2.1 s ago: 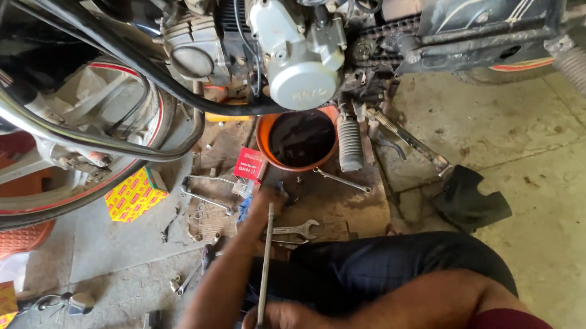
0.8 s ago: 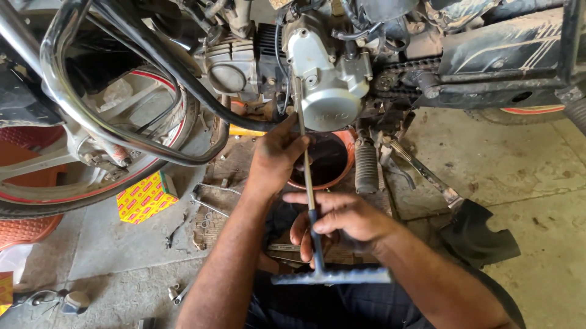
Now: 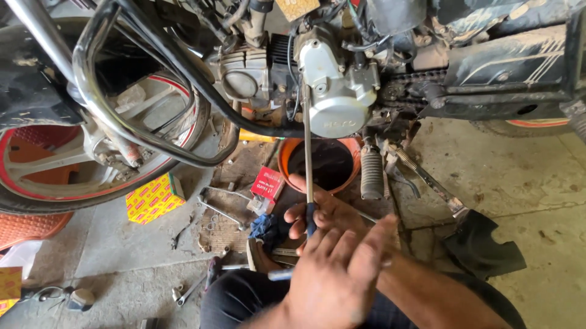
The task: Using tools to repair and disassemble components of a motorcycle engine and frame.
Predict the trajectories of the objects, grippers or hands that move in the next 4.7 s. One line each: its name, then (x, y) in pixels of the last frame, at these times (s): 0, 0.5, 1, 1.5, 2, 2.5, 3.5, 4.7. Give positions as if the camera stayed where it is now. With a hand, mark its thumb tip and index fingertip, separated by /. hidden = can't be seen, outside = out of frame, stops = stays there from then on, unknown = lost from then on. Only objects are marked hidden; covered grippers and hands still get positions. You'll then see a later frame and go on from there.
T-handle socket wrench with blue grip: (309, 187) (304, 187) (306, 194) (311, 196) (311, 198) (309, 198) (307, 202) (310, 203)
left hand: (374, 267)/(377, 222) (358, 277)/(350, 265) (265, 268)/(271, 258) (275, 168)/(270, 152) (310, 119)/(299, 105) (310, 117)/(301, 99) (308, 109)/(309, 106) (309, 114)/(301, 101)
right hand: (317, 214)/(293, 178) (309, 284)/(287, 270) (312, 237)/(286, 225) (319, 233)/(295, 219) (317, 229)/(310, 227) (315, 227)/(285, 211) (319, 230)/(284, 204) (323, 229)/(289, 217)

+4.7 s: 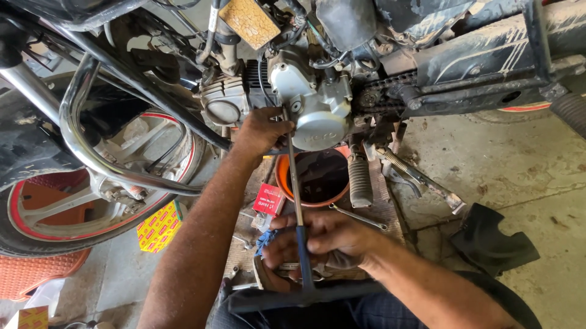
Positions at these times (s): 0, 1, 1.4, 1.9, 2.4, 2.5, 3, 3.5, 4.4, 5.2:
T-handle socket wrench with blue grip: (299, 212) (291, 301) (317, 275) (307, 233) (310, 235) (321, 229) (296, 230) (310, 223) (307, 235) (310, 234)
left hand: (291, 126)/(283, 113) (307, 229)/(303, 226) (311, 210)/(309, 214) (306, 174)/(297, 150) (310, 191)/(290, 162) (321, 246)/(304, 195) (299, 308)/(317, 313) (354, 320)/(350, 300) (298, 169)/(302, 152) (296, 168)/(290, 140)
right hand: (307, 236)/(276, 228) outside (314, 311)/(304, 293) (320, 299)/(302, 262) (317, 301)/(310, 278) (322, 301)/(320, 287) (305, 325)/(299, 285) (320, 271)/(309, 258) (316, 270)/(302, 263) (319, 268)/(301, 263)

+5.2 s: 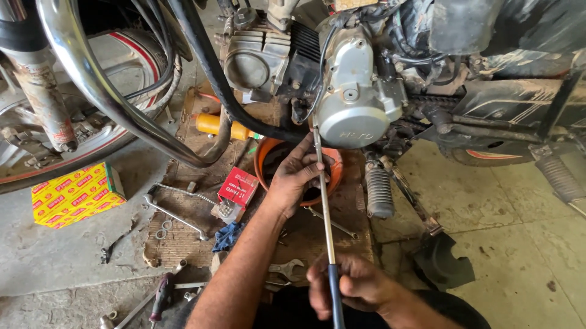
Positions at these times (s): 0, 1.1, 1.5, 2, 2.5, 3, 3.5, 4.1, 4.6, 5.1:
T-handle socket wrench with blue grip: (329, 242) (326, 252) (328, 257) (333, 249) (334, 249) (335, 254) (337, 259) (318, 302) (311, 300) (352, 254)
long steel bolt: hidden hidden hidden hidden hidden hidden hidden (317, 156) (313, 211) (310, 252)
left hand: (321, 166)/(312, 133) (320, 149)/(319, 136) (322, 146)/(322, 141) (318, 142)/(321, 136) (323, 149)/(321, 143) (326, 149)/(323, 146) (320, 142)/(318, 146) (306, 168)/(307, 176) (288, 228)/(284, 228) (316, 169)/(319, 159)
right hand: (343, 283)/(316, 274) (343, 296)/(310, 272) (341, 297)/(318, 272) (346, 282)/(320, 263) (352, 279)/(318, 266) (351, 291)/(323, 261) (355, 294)/(333, 267) outside (312, 316)/(298, 298) (363, 277)/(352, 257)

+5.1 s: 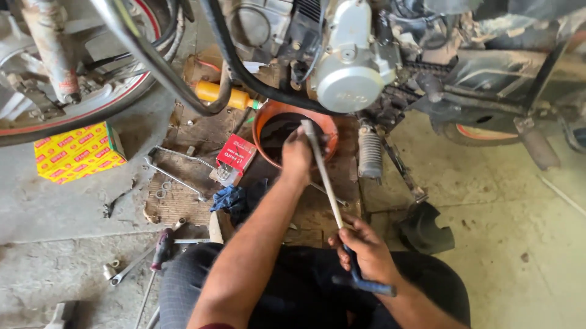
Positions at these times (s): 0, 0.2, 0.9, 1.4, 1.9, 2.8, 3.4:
T-handle socket wrench with blue grip: (335, 212) (346, 214) (343, 201) (342, 203) (338, 197) (335, 204) (337, 203)
left hand: (306, 132)/(310, 124) (325, 124)/(322, 112) (338, 121)/(341, 111) (379, 173)/(359, 145) (335, 258)/(345, 271) (331, 147)/(326, 130) (333, 131)/(333, 115)
right hand: (344, 230)/(335, 214) (382, 230)/(348, 221) (340, 250)/(335, 228) (327, 259)/(336, 246) (316, 247)/(323, 243) (345, 230)/(318, 214) (347, 236)/(326, 227)

